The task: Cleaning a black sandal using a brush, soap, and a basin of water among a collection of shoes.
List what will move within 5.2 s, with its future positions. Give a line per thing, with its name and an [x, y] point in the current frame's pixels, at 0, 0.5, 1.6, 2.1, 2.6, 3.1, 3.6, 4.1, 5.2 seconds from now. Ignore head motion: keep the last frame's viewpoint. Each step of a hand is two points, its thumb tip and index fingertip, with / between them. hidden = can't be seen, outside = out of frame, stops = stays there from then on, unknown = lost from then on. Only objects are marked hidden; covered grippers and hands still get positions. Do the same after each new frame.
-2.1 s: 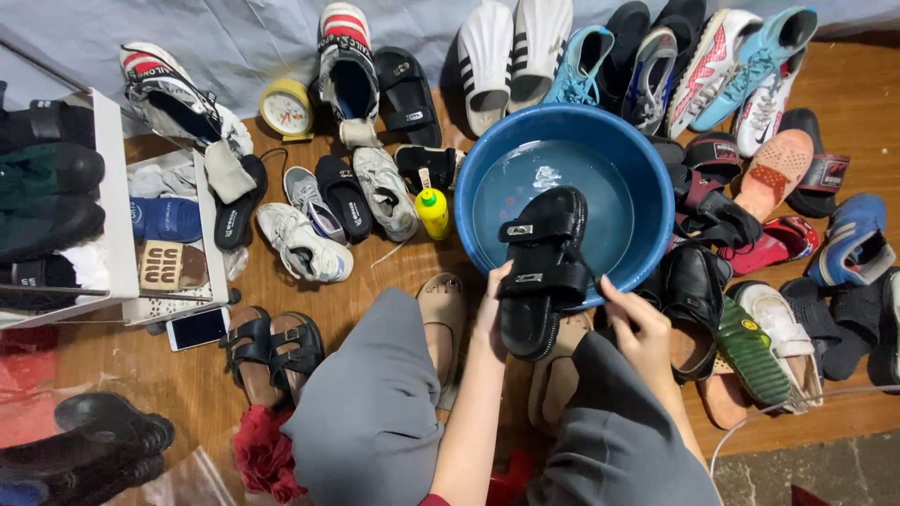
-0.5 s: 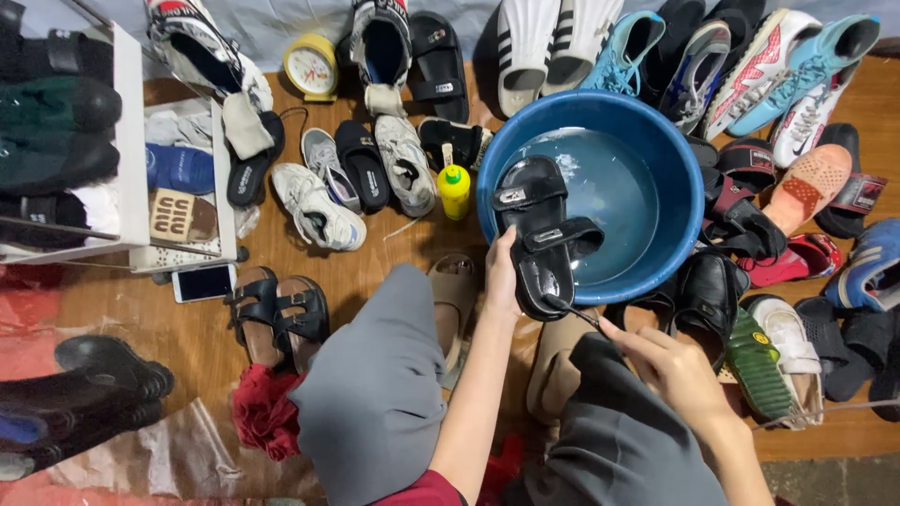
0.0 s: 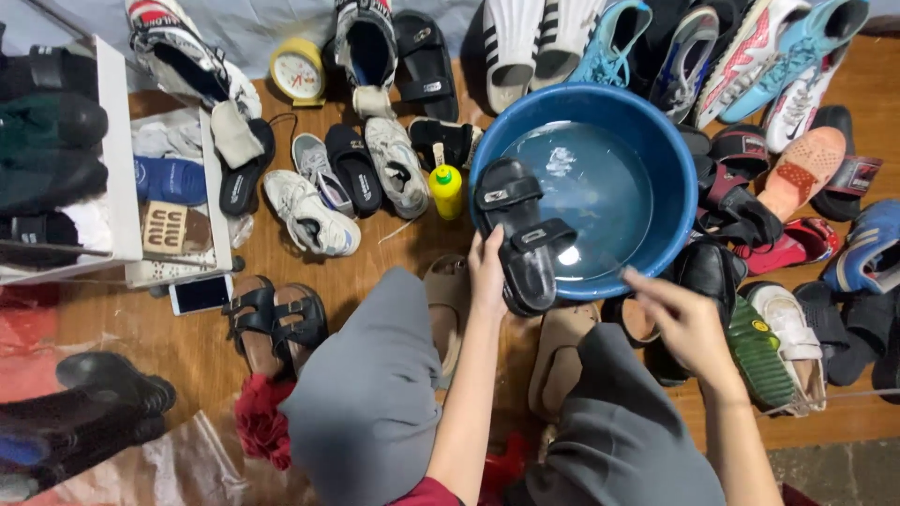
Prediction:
black two-strap sandal: [519, 235] [510, 239] [551, 250] [557, 253] [562, 259] [552, 248] [550, 233] [534, 236] [526, 235]
thin black brush: [619, 274] [585, 259] [595, 250] [567, 272] [585, 284] [599, 278] [585, 272] [589, 300] [587, 304]
left hand: [502, 223]/[494, 215] [506, 234]/[489, 215] [525, 239]/[529, 226] [528, 238]/[541, 229] [528, 241]/[548, 236] [530, 250]/[531, 232] [545, 277]/[531, 242] [507, 243]/[515, 228] [497, 240]/[506, 225]
right hand: [638, 302]/[624, 282] [603, 267]/[596, 265] [619, 281]/[599, 263] [596, 299]/[577, 288] [622, 307]/[600, 297] [629, 304]/[613, 281] [609, 305]/[594, 282] [611, 321]/[598, 300] [611, 336]/[599, 315]

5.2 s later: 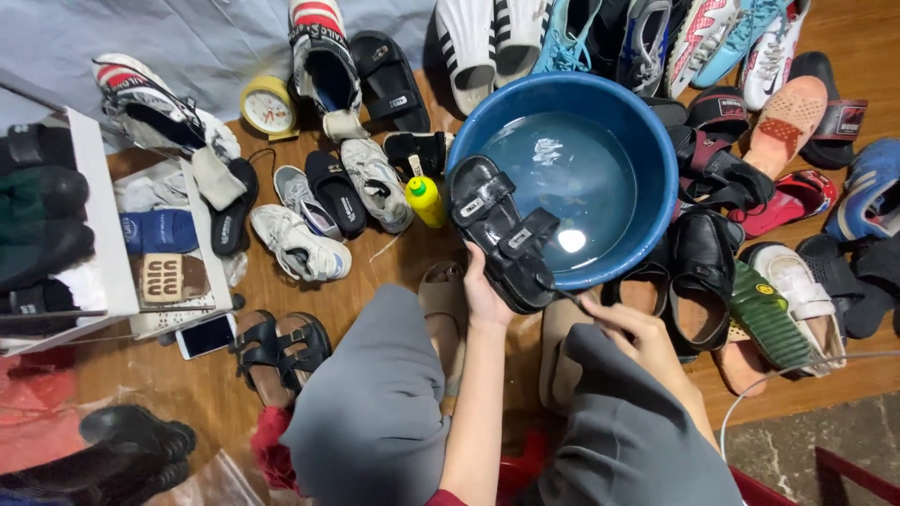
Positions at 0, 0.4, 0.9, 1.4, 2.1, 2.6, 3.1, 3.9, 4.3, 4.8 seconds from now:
black two-strap sandal: [502, 233] [521, 234] [530, 236] [534, 243] [532, 234] [561, 241] [567, 241] [564, 255] [496, 234] [493, 237]
thin black brush: [568, 295] [578, 303] [555, 268] [565, 290] [549, 286] [567, 254] [584, 237] [624, 203] [619, 223] [573, 238]
left hand: [473, 242]/[482, 226] [476, 239]/[507, 223] [505, 234]/[497, 218] [516, 239]/[499, 220] [542, 301]/[523, 227] [581, 301]/[555, 232] [572, 317]/[557, 236] [557, 315]/[541, 236] [508, 268]/[472, 222] [498, 265]/[466, 227]
right hand: [596, 324]/[582, 305] [605, 324]/[588, 308] [589, 292]/[569, 283] [612, 310]/[584, 302] [599, 291]/[577, 290] [627, 277]/[586, 264] [640, 264]/[610, 250] [650, 237]/[637, 213] [636, 256]/[631, 234] [587, 250]/[588, 248]

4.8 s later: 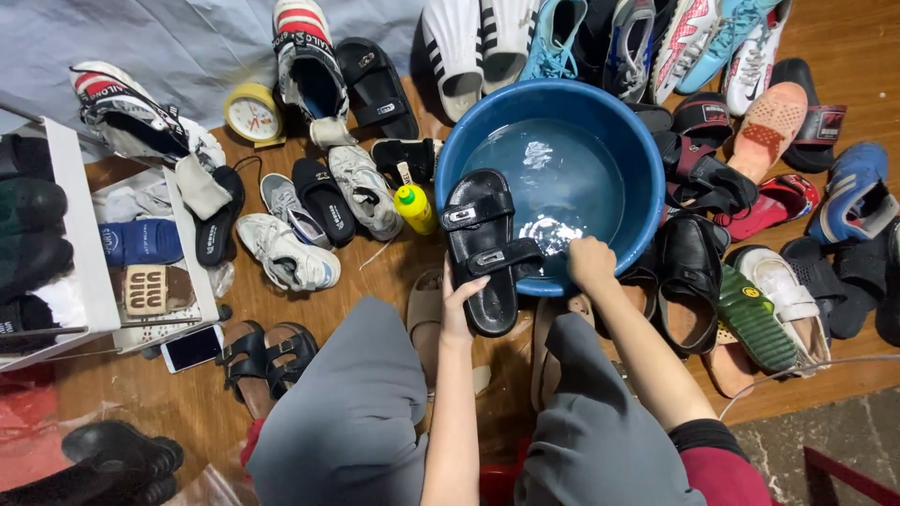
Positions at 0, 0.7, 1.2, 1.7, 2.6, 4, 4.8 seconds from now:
black two-strap sandal: [484, 250] [484, 253] [483, 253] [485, 251] [512, 246] [513, 243] [507, 232]
thin black brush: [565, 247] [561, 238] [561, 245] [565, 238] [560, 286] [545, 308] [564, 298]
left hand: [489, 279]/[456, 240] [486, 275]/[455, 241] [486, 273]/[457, 242] [487, 271]/[457, 240] [506, 253]/[483, 232] [495, 255]/[487, 234] [508, 252]/[472, 219]
right hand: [579, 259]/[580, 257] [577, 252]/[575, 246] [577, 257]/[576, 260] [589, 255]/[591, 255] [612, 308]/[588, 298] [608, 324]/[575, 316] [610, 322]/[590, 307]

